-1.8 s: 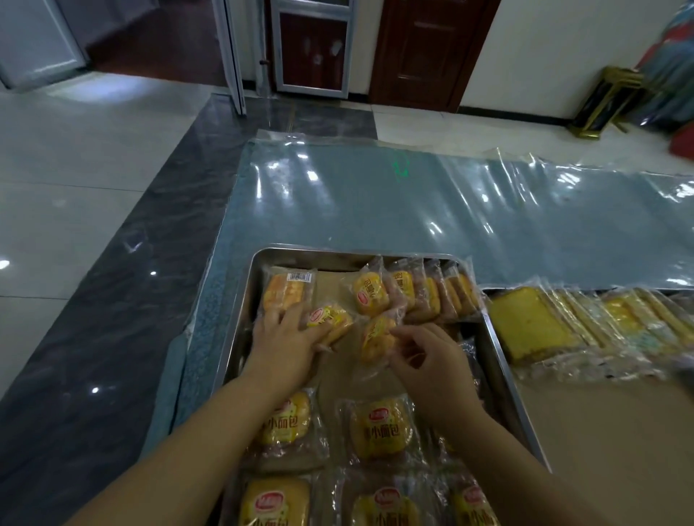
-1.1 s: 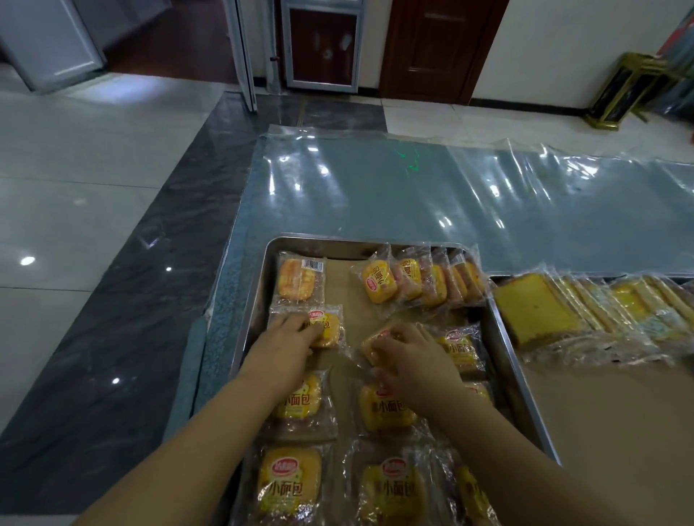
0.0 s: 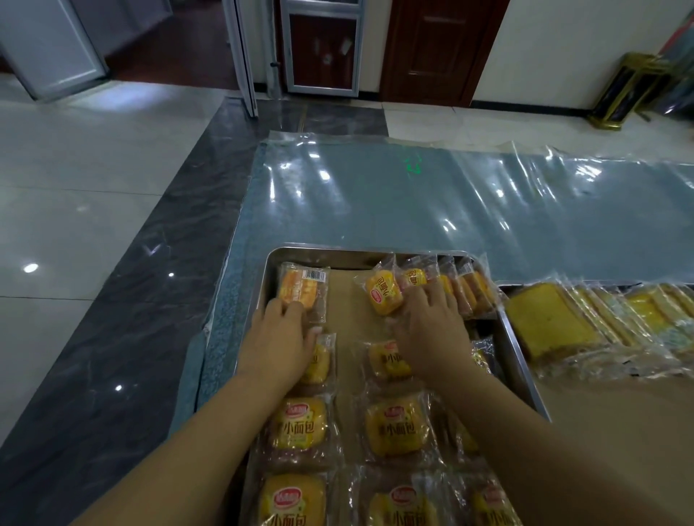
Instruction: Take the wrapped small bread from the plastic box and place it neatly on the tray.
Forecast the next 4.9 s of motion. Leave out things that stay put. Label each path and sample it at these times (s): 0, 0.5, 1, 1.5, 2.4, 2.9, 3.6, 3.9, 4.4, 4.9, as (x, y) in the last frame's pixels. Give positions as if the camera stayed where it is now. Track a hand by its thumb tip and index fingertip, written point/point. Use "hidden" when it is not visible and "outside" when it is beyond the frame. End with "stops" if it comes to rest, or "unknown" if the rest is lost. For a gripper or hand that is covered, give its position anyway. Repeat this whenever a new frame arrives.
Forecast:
wrapped small bread: (300, 291) (307, 282) (316, 298) (315, 297) (308, 305) (304, 302) (303, 317) (311, 318) (313, 323) (310, 324)
wrapped small bread: (384, 291) (378, 298) (392, 287) (390, 285) (366, 307) (365, 317) (365, 317) (365, 317) (365, 317) (359, 326)
wrapped small bread: (415, 279) (415, 279) (415, 279) (415, 279) (415, 279) (418, 291) (387, 255) (348, 279) (325, 278) (306, 281)
left hand: (319, 321)/(304, 306) (323, 301)/(317, 281) (290, 276)/(296, 267) (323, 318)/(330, 295) (319, 322)/(326, 303) (342, 325)/(349, 304) (344, 350)/(351, 334) (317, 330)/(324, 320) (319, 328)/(317, 306) (316, 353)/(321, 318)
right hand: (387, 317)/(403, 281) (396, 299)/(400, 297) (412, 288)/(408, 281) (410, 282)/(408, 274) (356, 318)/(368, 295) (427, 301)/(437, 271) (408, 248)/(418, 233) (366, 299)/(366, 294) (354, 303)/(347, 281) (365, 344)/(359, 308)

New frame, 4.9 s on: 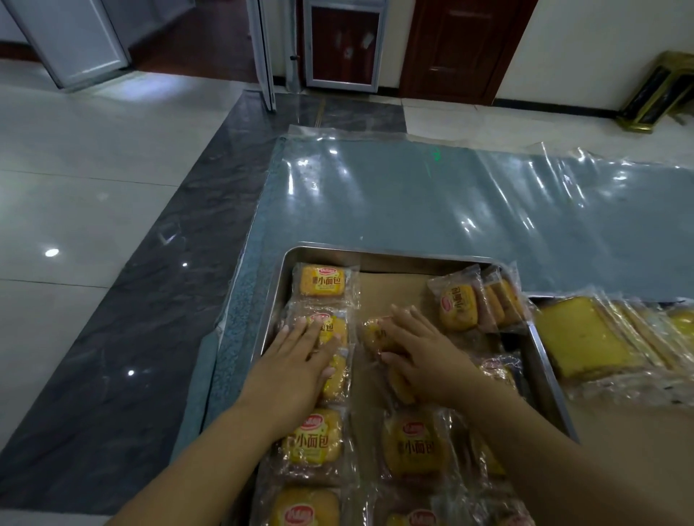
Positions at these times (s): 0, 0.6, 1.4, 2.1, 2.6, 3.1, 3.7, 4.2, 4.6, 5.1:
wrapped small bread: (335, 375) (325, 378) (316, 378) stops
wrapped small bread: (401, 384) (408, 395) (407, 402) stops
wrapped small bread: (378, 334) (404, 348) stops
wrapped small bread: (458, 305) (458, 305) (458, 305) (458, 305) (458, 305) (458, 305) (458, 305) (454, 305) (442, 308) (410, 275)
left hand: (332, 360)/(338, 323) (348, 411)/(344, 360) (344, 459)/(348, 403) outside outside outside (340, 468)/(339, 428) (386, 341)/(393, 315) (403, 360)/(408, 325) (375, 344)/(374, 322)
right hand: (383, 353)/(378, 313) (397, 393)/(401, 367) (390, 470)/(392, 402) outside outside outside (390, 499)/(392, 456) (475, 302)/(482, 274) (463, 297)/(462, 279) (421, 273)/(438, 263)

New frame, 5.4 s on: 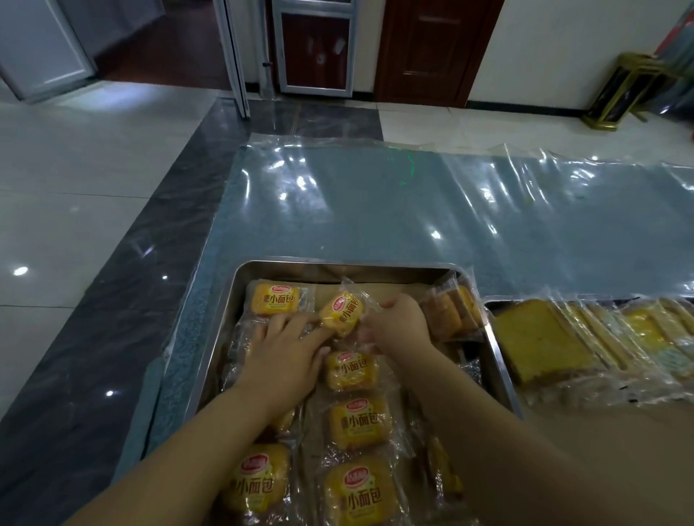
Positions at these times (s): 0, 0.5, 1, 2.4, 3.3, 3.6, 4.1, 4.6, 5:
wrapped small bread: (342, 311) (371, 312) (368, 303) (374, 300) stops
wrapped small bread: (442, 314) (442, 314) (442, 314) (443, 320) (437, 348) (437, 348) (440, 348) (412, 328) (406, 322)
wrapped small bread: (466, 307) (466, 307) (466, 307) (462, 290) (455, 290) (455, 288) (464, 290) (449, 296) (431, 306)
left hand: (328, 344)/(335, 325) (365, 334)/(370, 309) (342, 323)/(356, 288) (432, 376)/(433, 357) (417, 366)/(431, 338) (417, 367)/(433, 337) (410, 346)/(431, 325) (406, 323)/(405, 317) (390, 303)/(380, 263)
right hand: (366, 317)/(377, 307) (411, 309)/(402, 302) (381, 330)/(376, 288) (458, 316)/(455, 304) (486, 295)/(477, 276) (486, 292)/(475, 274) (490, 298)/(483, 281) (451, 310)/(457, 302) (436, 311)/(439, 300)

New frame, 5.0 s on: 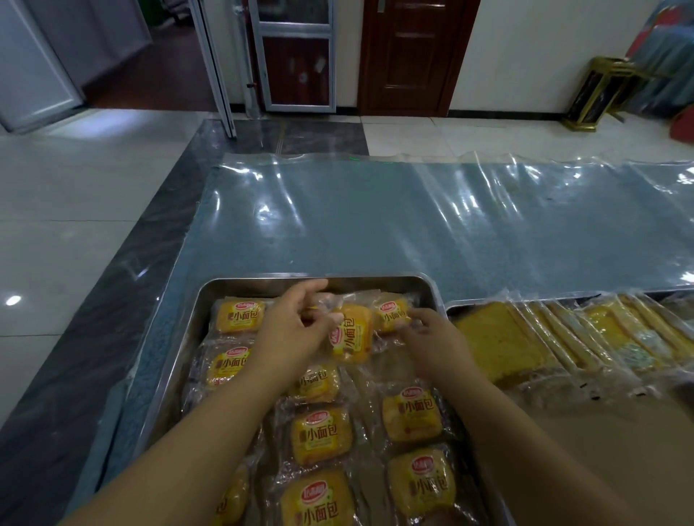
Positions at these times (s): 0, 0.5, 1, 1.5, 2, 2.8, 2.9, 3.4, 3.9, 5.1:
wrapped small bread: (351, 332) (381, 367) (396, 367) (393, 361) stops
left hand: (341, 314)/(331, 275) (379, 340)/(378, 335) (344, 337)/(344, 327) (343, 347)/(330, 308) (350, 341)/(343, 309) (244, 395)/(243, 358) (249, 394)/(246, 355) (243, 481)/(245, 443) outside/(234, 478) (319, 503)/(339, 448)
right hand: (395, 319)/(400, 308) (410, 330)/(410, 336) (424, 339)/(432, 332) (365, 342)/(377, 305) (376, 338)/(384, 303) (307, 412)/(314, 372) (306, 412)/(311, 371) (303, 518)/(301, 461) outside/(294, 474) outside

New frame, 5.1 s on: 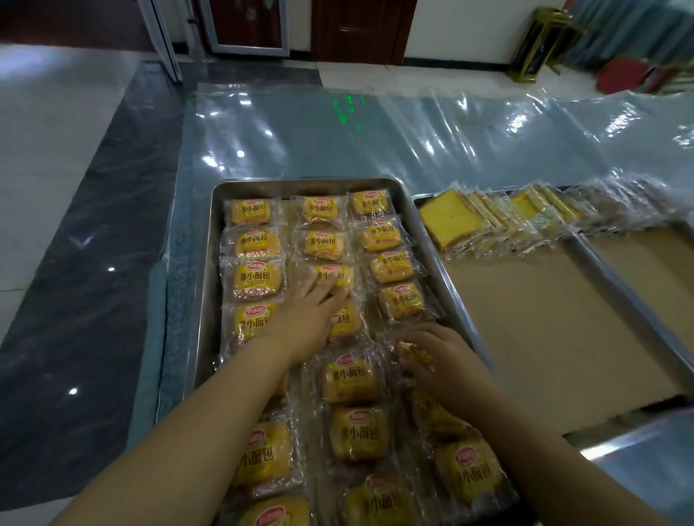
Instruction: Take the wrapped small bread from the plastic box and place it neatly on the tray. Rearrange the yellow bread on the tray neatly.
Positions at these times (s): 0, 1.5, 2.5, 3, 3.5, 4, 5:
wrapped yellow bread slice: (452, 219) (451, 219) (540, 312) (560, 374) (566, 401) stops
wrapped yellow bread slice: (484, 214) (454, 222) (540, 275) (538, 346) (539, 374) (558, 395) (558, 395)
wrapped yellow bread slice: (498, 212) (498, 212) (498, 212) (498, 212) (498, 212) (498, 212) (484, 253)
wrapped yellow bread slice: (511, 209) (511, 209) (511, 209) (511, 209) (511, 209) (511, 209) (502, 233)
left hand: (335, 313)/(345, 282) (455, 214)/(439, 184) (529, 300)/(505, 284) (562, 371)/(538, 337) (581, 406)/(549, 374) (546, 307)/(526, 300) (495, 245)/(473, 227)
right hand: (402, 358)/(393, 332) (492, 225)/(493, 230) (631, 262)/(625, 259) (628, 326)/(609, 311) (642, 397)/(607, 364) (591, 292)/(576, 282) (532, 231)/(542, 223)

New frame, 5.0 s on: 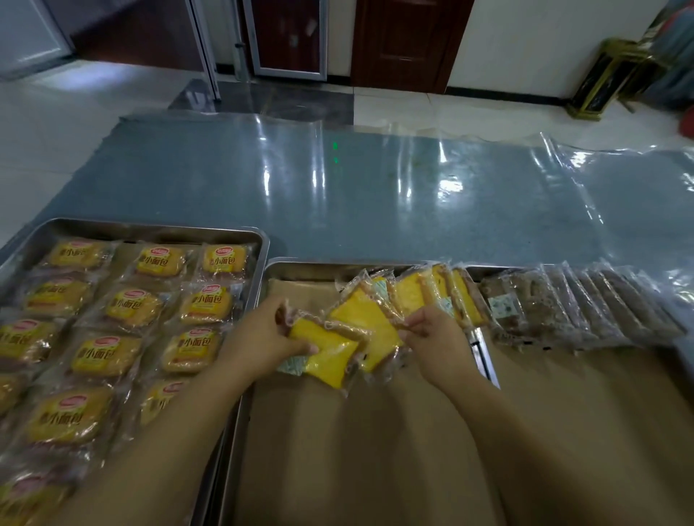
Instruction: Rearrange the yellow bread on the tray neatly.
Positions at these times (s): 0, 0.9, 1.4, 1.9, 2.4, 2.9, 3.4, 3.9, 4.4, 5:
wrapped yellow bread slice: (321, 351) (319, 421) (310, 469) (310, 478) stops
wrapped yellow bread slice: (365, 325) (414, 438) (423, 470) (430, 483) stops
wrapped yellow bread slice: (382, 291) (382, 291) (382, 291) (382, 291) (374, 310) (386, 334) (320, 395) (333, 386) (333, 386) (339, 394)
wrapped yellow bread slice: (412, 293) (412, 293) (412, 293) (412, 293) (416, 308) (425, 346) (383, 296) (331, 320) (310, 294) (310, 299)
wrapped yellow bread slice: (465, 295) (465, 295) (465, 295) (465, 295) (465, 295) (465, 295) (465, 295) (465, 295) (456, 287) (409, 341)
left hand: (319, 349)/(300, 318) (321, 458)/(330, 409) (317, 519)/(327, 491) (349, 356)/(337, 342) (378, 336)/(356, 321) (361, 338)/(354, 322) (315, 434)/(315, 419) (344, 360)/(343, 328) (329, 326)/(318, 311) (356, 390)/(353, 362)
right hand: (399, 331)/(404, 326) (434, 451)/(428, 413) (436, 519)/(429, 505) (429, 332)/(437, 312) (426, 332)/(439, 310) (444, 351)/(441, 324) (413, 324)/(405, 301) (398, 343)/(387, 335) (435, 319)/(460, 301) (453, 350)/(450, 351)

